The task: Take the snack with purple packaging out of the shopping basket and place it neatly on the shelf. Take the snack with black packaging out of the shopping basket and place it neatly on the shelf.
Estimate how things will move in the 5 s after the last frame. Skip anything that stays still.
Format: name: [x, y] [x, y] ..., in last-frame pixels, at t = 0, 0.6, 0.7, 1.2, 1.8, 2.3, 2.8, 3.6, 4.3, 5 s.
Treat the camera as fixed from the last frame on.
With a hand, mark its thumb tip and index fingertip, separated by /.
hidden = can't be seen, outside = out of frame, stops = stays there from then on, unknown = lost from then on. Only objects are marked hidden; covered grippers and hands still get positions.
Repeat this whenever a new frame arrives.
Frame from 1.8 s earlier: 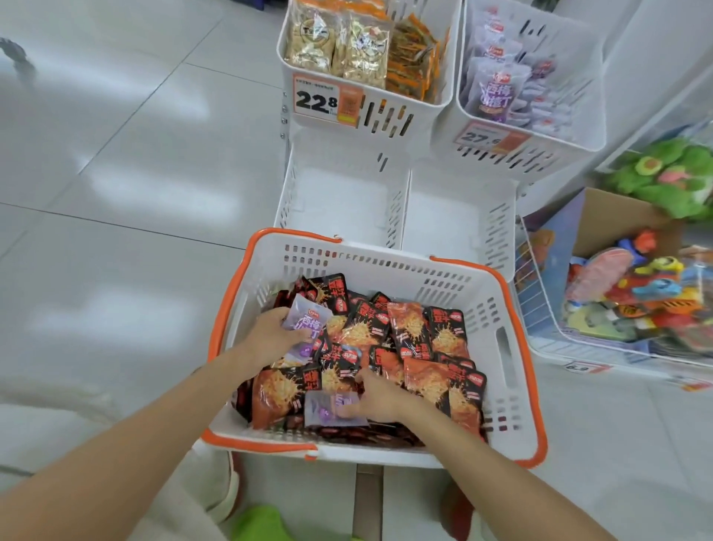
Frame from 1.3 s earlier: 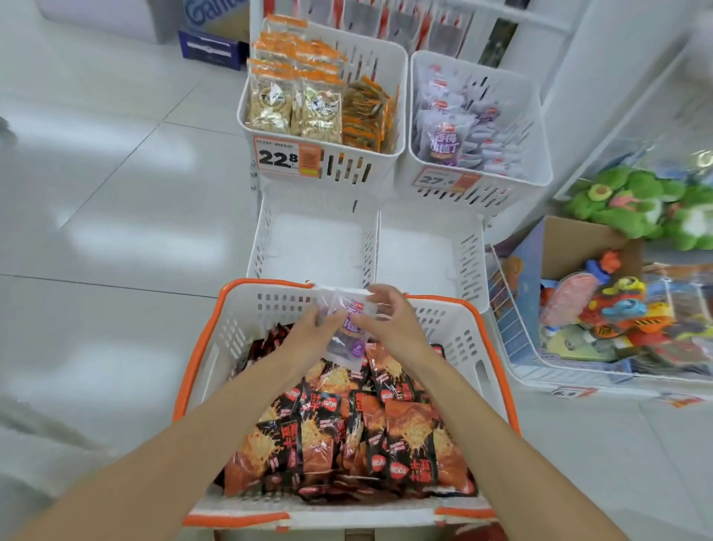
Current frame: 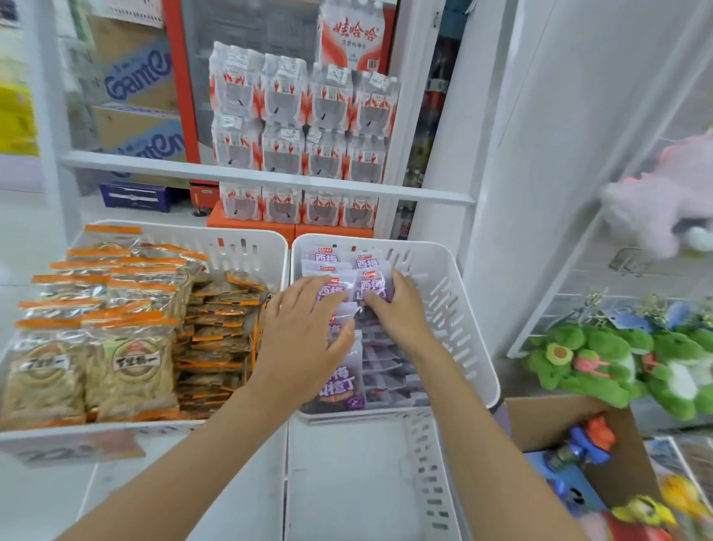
left hand: [347, 318]/[344, 295] [320, 313]/[311, 286] [309, 324]/[297, 301] [301, 364]/[300, 319] [284, 494]/[276, 440] outside outside outside outside outside
right hand: [361, 292]/[367, 278] [389, 314]/[402, 296] [367, 343]/[380, 323] [350, 368]/[349, 351] [334, 499]/[350, 446] outside outside outside outside outside

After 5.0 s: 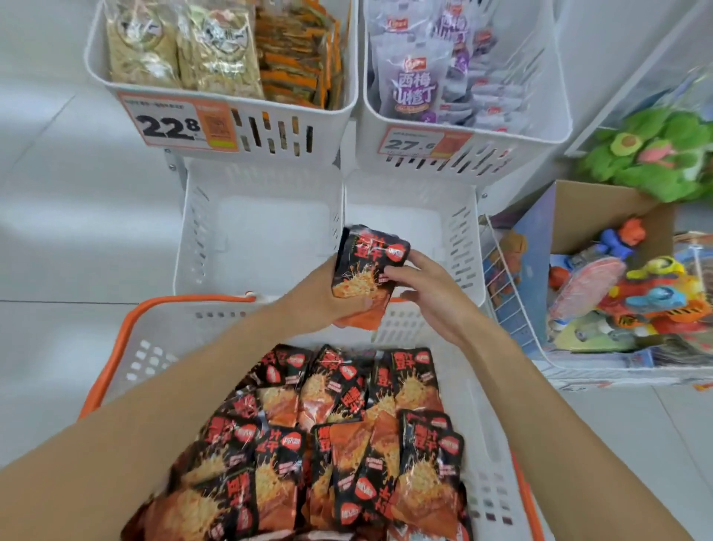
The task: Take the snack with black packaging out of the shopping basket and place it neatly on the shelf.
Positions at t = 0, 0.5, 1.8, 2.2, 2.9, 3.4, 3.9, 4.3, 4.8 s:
bunch of black snack packets: [367, 274] [404, 245] [367, 291] stops
bunch of black snack packets: hidden hidden [331, 389] [331, 389] [274, 375] [316, 372] [262, 374] [331, 324] [411, 227]
left hand: [370, 304]/[365, 266] [397, 259]/[381, 228] [349, 245]/[337, 242] [315, 350]/[310, 341] [281, 403]/[275, 382] [303, 379]/[279, 366] [263, 383]/[265, 361] [346, 363]/[331, 336] [361, 244]/[339, 219]
right hand: [386, 268]/[381, 253] [411, 259]/[410, 242] [390, 269]/[396, 260] [356, 384]/[375, 364] [374, 490]/[358, 410] [351, 377]/[358, 380] [353, 440]/[357, 411] [344, 324]/[358, 285] [421, 233]/[430, 218]

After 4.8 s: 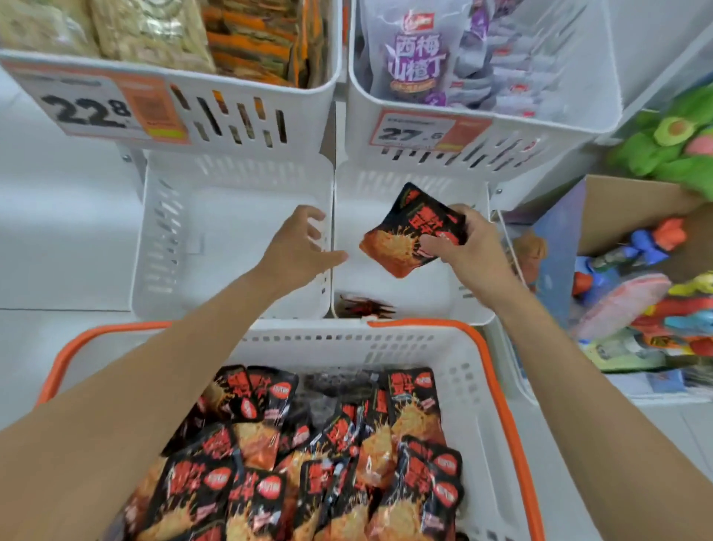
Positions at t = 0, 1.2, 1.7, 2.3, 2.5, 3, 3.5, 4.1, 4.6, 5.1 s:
bunch of black snack packets: [412, 231] [361, 293] stops
bunch of black snack packets: hidden [247, 427] [244, 447] [250, 418] [237, 434] [300, 416] [297, 414] [401, 261] [371, 260] [365, 259]
left hand: [351, 252]/[326, 220] [298, 311]/[292, 294] [242, 451]/[247, 421] [248, 423]/[256, 407] [237, 441]/[244, 408] [259, 413]/[244, 370] [309, 437]/[286, 358] [398, 306]/[382, 246] [336, 238]/[319, 217] [325, 243]/[328, 234]
right hand: [424, 239]/[435, 222] [350, 359]/[345, 343] [329, 446]/[328, 419] [345, 396]/[349, 362] [401, 501]/[418, 436] [342, 391]/[356, 340] [304, 392]/[333, 357] [400, 303]/[409, 268] [376, 284]/[372, 255] [358, 271]/[364, 239]

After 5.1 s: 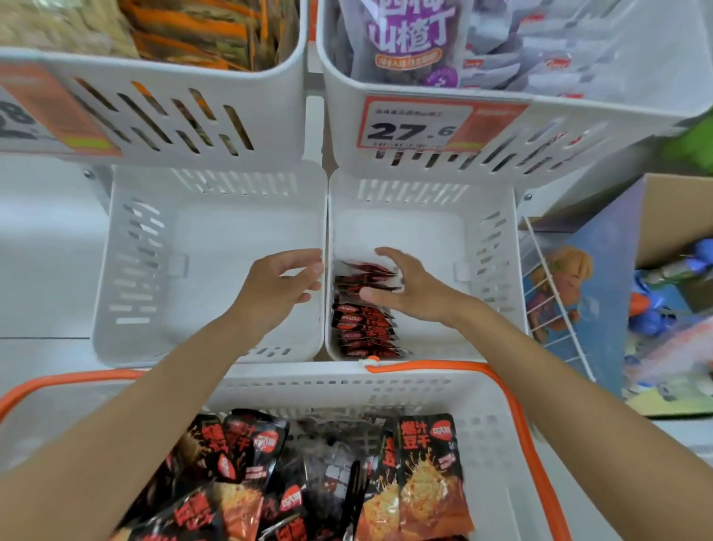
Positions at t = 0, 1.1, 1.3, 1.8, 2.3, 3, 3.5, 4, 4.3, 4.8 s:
bunch of black snack packets: [367, 280] [363, 287] [359, 297] stops
bunch of black snack packets: hidden [429, 477] [429, 477] [402, 483] [380, 503] outside outside outside outside [273, 531]
left hand: [317, 264]/[322, 252] [319, 276]/[319, 263] [315, 286]/[313, 271] [270, 485]/[277, 453] [242, 530]/[252, 494] outside/[284, 480] outside outside/[265, 522] outside/[240, 514] outside/[278, 507]
right hand: [359, 294]/[367, 256] [353, 316]/[373, 261] [362, 293]/[399, 234] [385, 498]/[403, 415] [337, 493]/[420, 432] [318, 528]/[330, 485] outside/[346, 516] [356, 506]/[376, 431] [389, 517]/[393, 496] [271, 517]/[279, 428]

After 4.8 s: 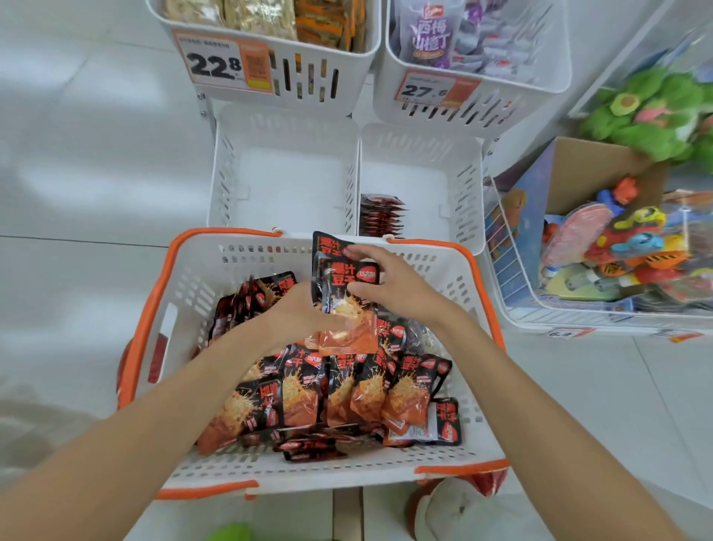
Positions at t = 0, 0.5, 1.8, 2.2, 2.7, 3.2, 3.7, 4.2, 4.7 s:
bunch of black snack packets: [346, 296] [377, 251] [381, 187] stops
bunch of black snack packets: hidden hidden hidden hidden [352, 378] [357, 287] [337, 282] [304, 310] [308, 302]
left hand: [360, 318]/[348, 288] [367, 293]/[371, 264] [362, 193]/[348, 182] [315, 263]/[317, 248] [309, 328]/[308, 313] [347, 291]/[333, 271] [351, 298]/[347, 285] [314, 289]/[296, 281] [312, 277]/[293, 277]
right hand: [348, 284]/[347, 251] [383, 252]/[376, 216] [385, 194]/[398, 171] [348, 328]/[348, 293] [363, 355]/[361, 355] [381, 269]/[372, 242] [367, 270]/[374, 271] [390, 344]/[389, 322] [403, 274]/[408, 282]

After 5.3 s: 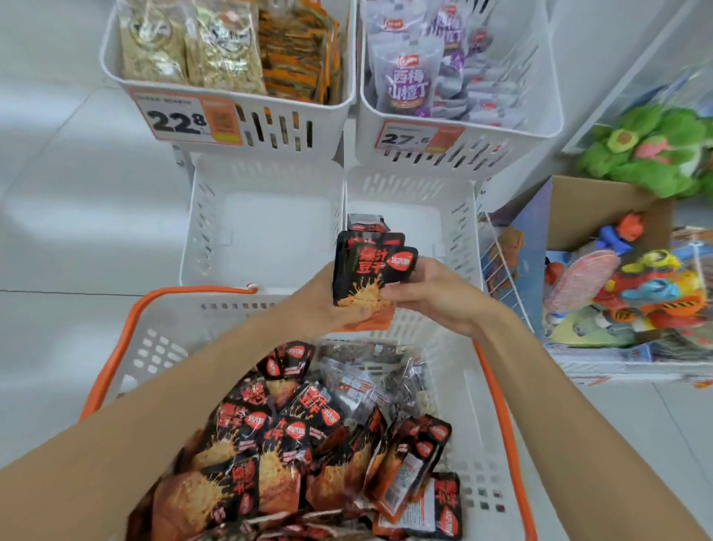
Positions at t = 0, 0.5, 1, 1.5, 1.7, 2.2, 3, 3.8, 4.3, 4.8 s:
bunch of black snack packets: [371, 279] [390, 199] [371, 214] stops
bunch of black snack packets: hidden hidden hidden hidden [281, 373] [280, 368] [266, 376] [337, 342] [406, 254] [416, 285]
left hand: [373, 314]/[368, 270] [357, 222]/[337, 203] [345, 216]/[336, 206] [342, 244]/[339, 236] [311, 296]/[309, 285] [272, 368]/[275, 347] [263, 375]/[253, 351] [308, 332]/[300, 303] [413, 264]/[404, 230] [376, 253]/[352, 202]
right hand: [379, 296]/[369, 274] [398, 215]/[396, 198] [371, 225]/[375, 204] [378, 240]/[390, 210] [352, 323]/[347, 310] [288, 353]/[288, 329] [334, 401]/[334, 372] [363, 305]/[364, 313] [414, 257]/[411, 239] [419, 287]/[425, 283]

